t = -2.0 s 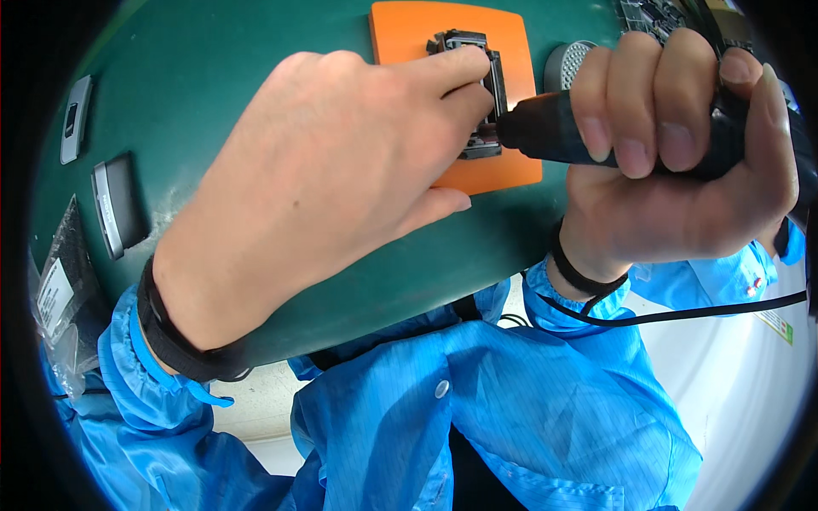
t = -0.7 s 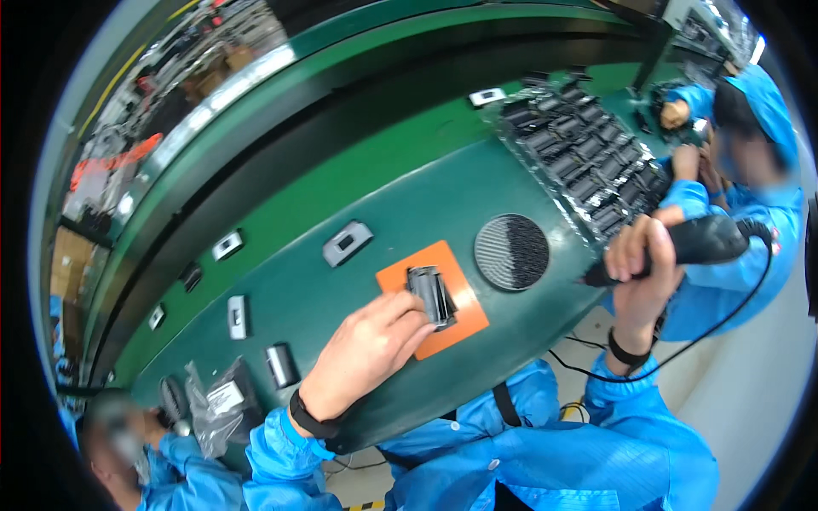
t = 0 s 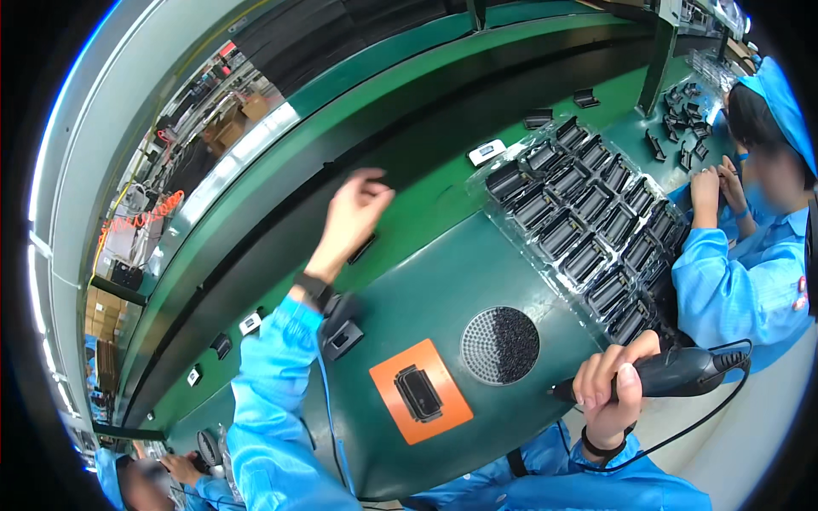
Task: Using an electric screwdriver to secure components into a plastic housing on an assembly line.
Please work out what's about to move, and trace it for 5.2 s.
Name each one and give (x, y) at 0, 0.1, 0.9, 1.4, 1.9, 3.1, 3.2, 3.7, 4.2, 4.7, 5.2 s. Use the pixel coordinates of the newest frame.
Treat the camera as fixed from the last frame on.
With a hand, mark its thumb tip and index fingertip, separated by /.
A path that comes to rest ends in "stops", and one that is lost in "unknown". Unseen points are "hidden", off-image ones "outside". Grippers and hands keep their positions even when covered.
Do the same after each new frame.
black electric screwdriver: (652, 376) (648, 368) (646, 401) (618, 432) (616, 441) (502, 461) (483, 453) (513, 467) (577, 440) (539, 433) (497, 364)
black and silver plastic housing: (486, 152) (486, 152) (411, 139) (413, 285) (400, 293) stops
black and silver plastic housing: (251, 323) (251, 323) (251, 323) (251, 323) (275, 302) (305, 376) stops
black and silver plastic housing: (193, 376) (193, 376) (193, 376) (193, 376) (193, 376) (210, 358) (206, 366) (248, 418) (395, 408) (388, 405) (420, 389)
left hand: (382, 210)/(371, 181) (452, 166)/(432, 154) (407, 154)/(399, 138) (408, 289)/(400, 279) (274, 297)/(254, 296) (221, 347)/(217, 350) (215, 355)/(210, 355) (266, 404)/(262, 381) (401, 390)/(412, 375) (395, 416)/(402, 408) (426, 435)/(430, 411)
right hand: (623, 365)/(626, 361) (620, 361)/(622, 355) (622, 390)/(621, 383) (612, 412)/(606, 416) (608, 423)/(603, 425) (490, 443)/(501, 440) (474, 433)/(484, 432) (460, 455)/(478, 440) (554, 429)/(561, 427) (537, 424)/(536, 412) (531, 339)/(497, 346)

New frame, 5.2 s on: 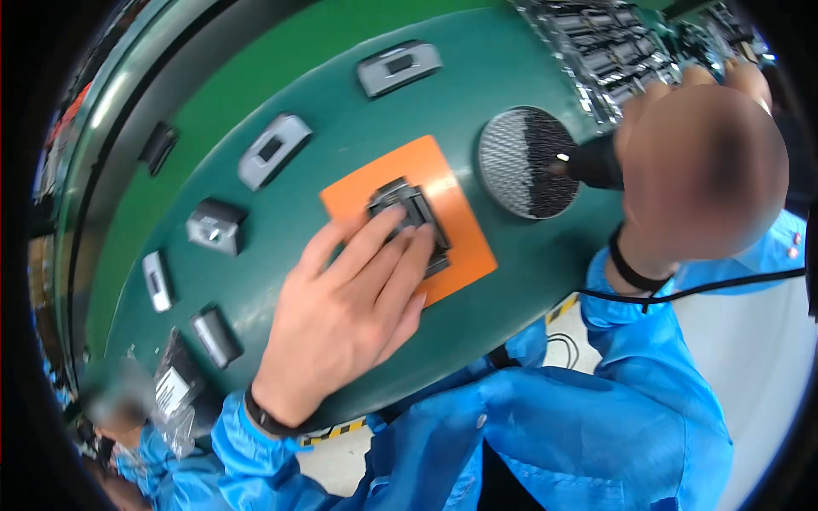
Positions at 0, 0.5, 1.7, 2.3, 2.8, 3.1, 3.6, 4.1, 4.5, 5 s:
black electric screwdriver: (677, 160) (627, 83) (425, 133) (421, 137) (425, 131) (424, 132) (434, 103) (621, 72) (602, 61) (566, 112)
black and silver plastic housing: (412, 227) (403, 233) (427, 216) (428, 215) (431, 214) (431, 213) (421, 217) (405, 230) (404, 229) (423, 219)
left hand: (418, 309)/(427, 266) (414, 316)/(398, 255) (413, 309)/(410, 254) (411, 308)/(408, 254) (413, 304)/(409, 257) (414, 305)/(409, 257) (415, 310)/(410, 250) (408, 311)/(406, 246) (404, 313)/(401, 250) (415, 314)/(410, 251)
right hand: (771, 130)/(734, 119) (637, 24)/(618, 43) (464, 28)/(411, 57) (475, 10)/(368, 62) (492, 7)/(356, 66) (480, 22)/(367, 72) (486, 24)/(377, 64) outside/(603, 54) outside/(568, 54) (660, 18)/outside

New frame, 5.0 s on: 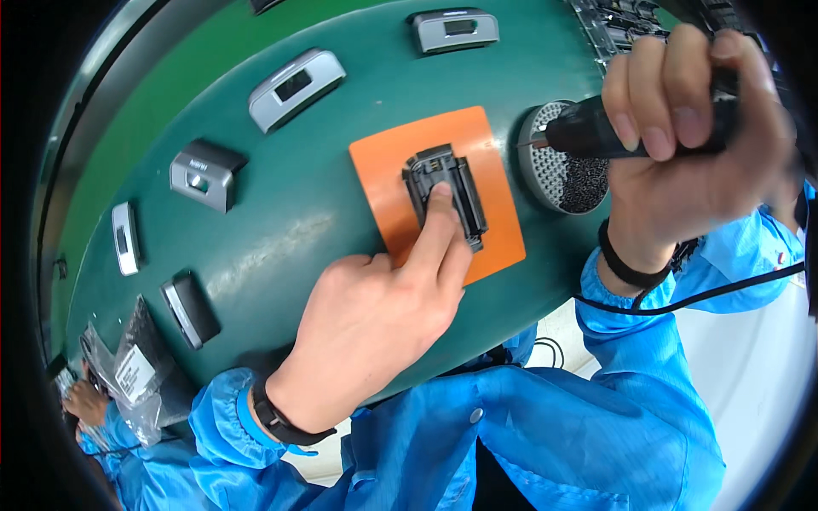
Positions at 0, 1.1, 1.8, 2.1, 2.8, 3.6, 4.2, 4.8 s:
black electric screwdriver: (671, 125) (626, 206) (629, 216) (624, 215) (617, 218) (596, 261) (594, 281) (706, 184)
left hand: (424, 300)/(431, 231) (433, 257)/(438, 216) (433, 257)/(429, 227) (432, 257)/(430, 230) (443, 262)/(434, 227) (425, 293)/(425, 224) (426, 295)/(429, 218) (407, 312)/(421, 222)
right hand: (753, 85)/(701, 38) (775, 147)/(719, 126) (774, 156)/(724, 140) (771, 153)/(718, 135) (763, 166)/(710, 159) (718, 220)/(642, 237) (671, 265)/(611, 246) (749, 158)/(716, 134)

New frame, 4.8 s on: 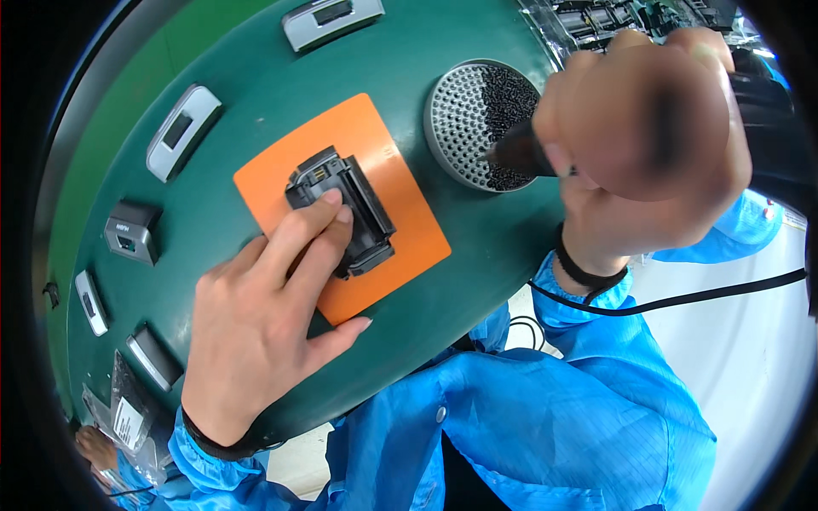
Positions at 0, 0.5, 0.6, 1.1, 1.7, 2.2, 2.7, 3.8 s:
black electric screwdriver: (665, 134) (624, 119) (630, 126) (527, 239) (390, 284) (369, 318) (526, 208) (622, 94)
left hand: (343, 329)/(331, 237) (355, 330)/(323, 241) (356, 330)/(325, 239) (342, 317)/(331, 221) (348, 312)/(336, 217) (350, 304)/(332, 228) (355, 306)/(336, 221) (351, 326)/(329, 237)
right hand: (724, 90)/(666, 57) (685, 73)/(615, 55) (679, 74)/(614, 62) (758, 172)/(678, 189) (582, 189)/(268, 300) (481, 225)/(205, 289) (696, 104)/(493, 49) (648, 56)/(594, 41)

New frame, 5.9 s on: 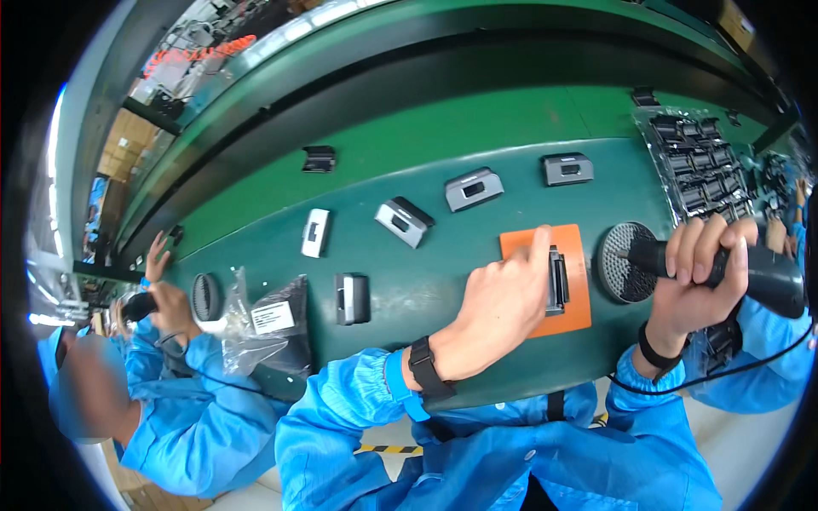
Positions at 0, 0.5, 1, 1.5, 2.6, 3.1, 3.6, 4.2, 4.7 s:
black electric screwdriver: (716, 266) (722, 297) (707, 304) (716, 321) (690, 202) (686, 196) (635, 216) (600, 212) (623, 200)
black and silver plastic housing: (550, 281) (433, 109) (460, 99) stops
black and silver plastic housing: (473, 189) (473, 189) (482, 190) (548, 256) (540, 277) (544, 276) stops
left hand: (535, 279)/(536, 238) (436, 93)/(433, 84) (479, 197)/(466, 166) (511, 261)/(518, 246) (517, 344)/(537, 301) (518, 328)/(530, 307) stops
right hand: (744, 240)/(728, 238) (741, 278)/(726, 270) (732, 289)/(719, 283) (744, 313)/(729, 305) (696, 172)/(684, 186) (676, 170)/(666, 176) (678, 177)/(635, 178) (616, 178)/(578, 183) (599, 188)/(584, 200)

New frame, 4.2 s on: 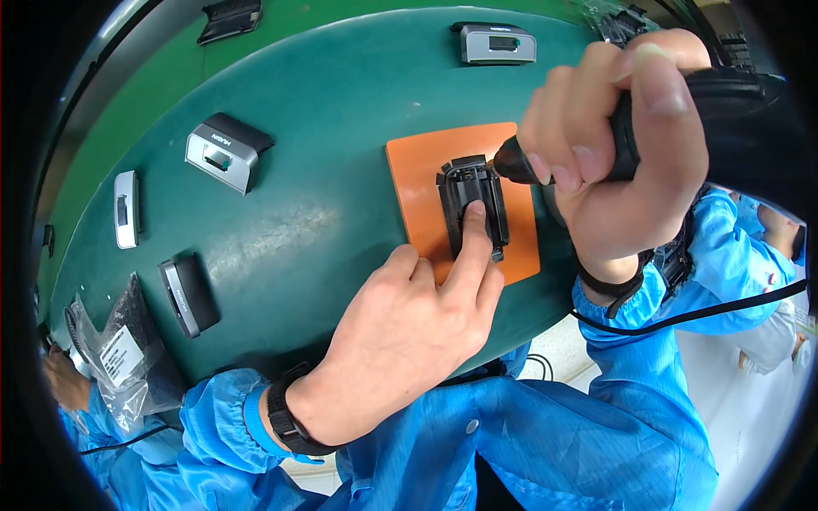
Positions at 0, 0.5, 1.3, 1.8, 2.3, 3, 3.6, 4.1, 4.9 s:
black electric screwdriver: (658, 130) (695, 120) (723, 153) (716, 134) (695, 258) (660, 241) (653, 323) (666, 344) (664, 330)
black and silver plastic housing: (473, 208) (474, 203) (428, 221) (439, 212) (460, 199) (471, 197) (479, 196) stops
left hand: (435, 292)/(451, 261) (443, 290)/(457, 254) (432, 309)/(452, 251) (429, 288)/(450, 251) (440, 304)/(464, 249) (447, 305)/(462, 243) (447, 307)/(462, 247) (465, 282)/(461, 256) (461, 279)/(465, 248)
right hand: (696, 76)/(622, 54) (648, 79)/(604, 93) (709, 119)/(695, 109) (706, 106)/(688, 101) (753, 232)/(726, 234) (719, 200)/(679, 206) (689, 339)/(664, 299) (729, 406)/(727, 351) (751, 370)/(737, 327)

